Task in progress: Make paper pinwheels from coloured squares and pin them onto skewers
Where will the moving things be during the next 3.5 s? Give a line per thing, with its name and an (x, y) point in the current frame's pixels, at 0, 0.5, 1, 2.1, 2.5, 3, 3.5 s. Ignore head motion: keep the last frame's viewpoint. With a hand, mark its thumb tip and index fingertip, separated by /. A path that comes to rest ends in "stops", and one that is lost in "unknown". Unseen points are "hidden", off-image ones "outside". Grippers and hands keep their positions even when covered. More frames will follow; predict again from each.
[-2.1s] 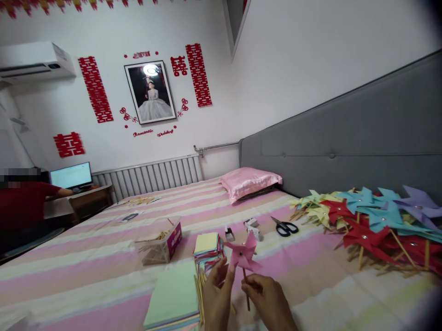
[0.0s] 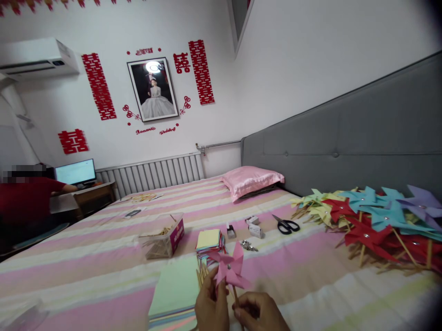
pink paper pinwheel on a skewer: (230, 268) (231, 270) (230, 269) (238, 261) (240, 260) (230, 267) hidden
left hand: (225, 278)/(220, 267) (225, 276)/(225, 271) (224, 276)/(223, 271) (209, 287)/(225, 306) (201, 285)/(217, 305) (201, 288)/(214, 308) (197, 287)/(211, 304)
right hand: (236, 311)/(232, 313) (235, 317)/(230, 318) (235, 319)/(229, 318) (236, 301)/(234, 303) (235, 297)/(233, 300) (228, 311)/(226, 313) unknown

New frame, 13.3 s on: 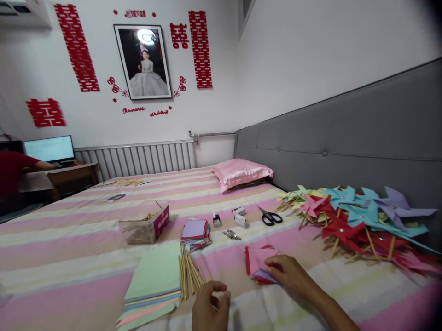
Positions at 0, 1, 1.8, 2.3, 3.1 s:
pink paper square: hidden (258, 240) (221, 285) (214, 289) (213, 289)
left hand: (226, 290)/(224, 290) (226, 291)/(224, 291) (218, 285)/(221, 289) (210, 282)/(212, 287) (209, 282)/(211, 286)

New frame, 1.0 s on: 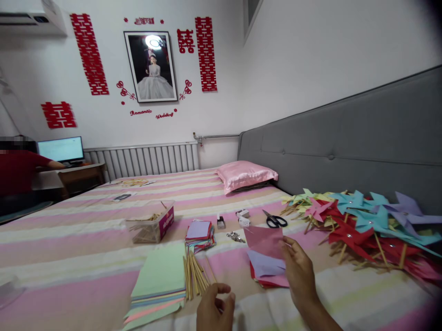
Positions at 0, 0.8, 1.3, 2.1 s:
pink paper square: (264, 242) (226, 286) (220, 289) (218, 288)
left hand: (231, 291)/(230, 291) (223, 285)/(226, 289) (216, 281)/(218, 287) (215, 281)/(217, 286)
right hand: (279, 242)/(277, 240) (245, 267)/(243, 269) unknown

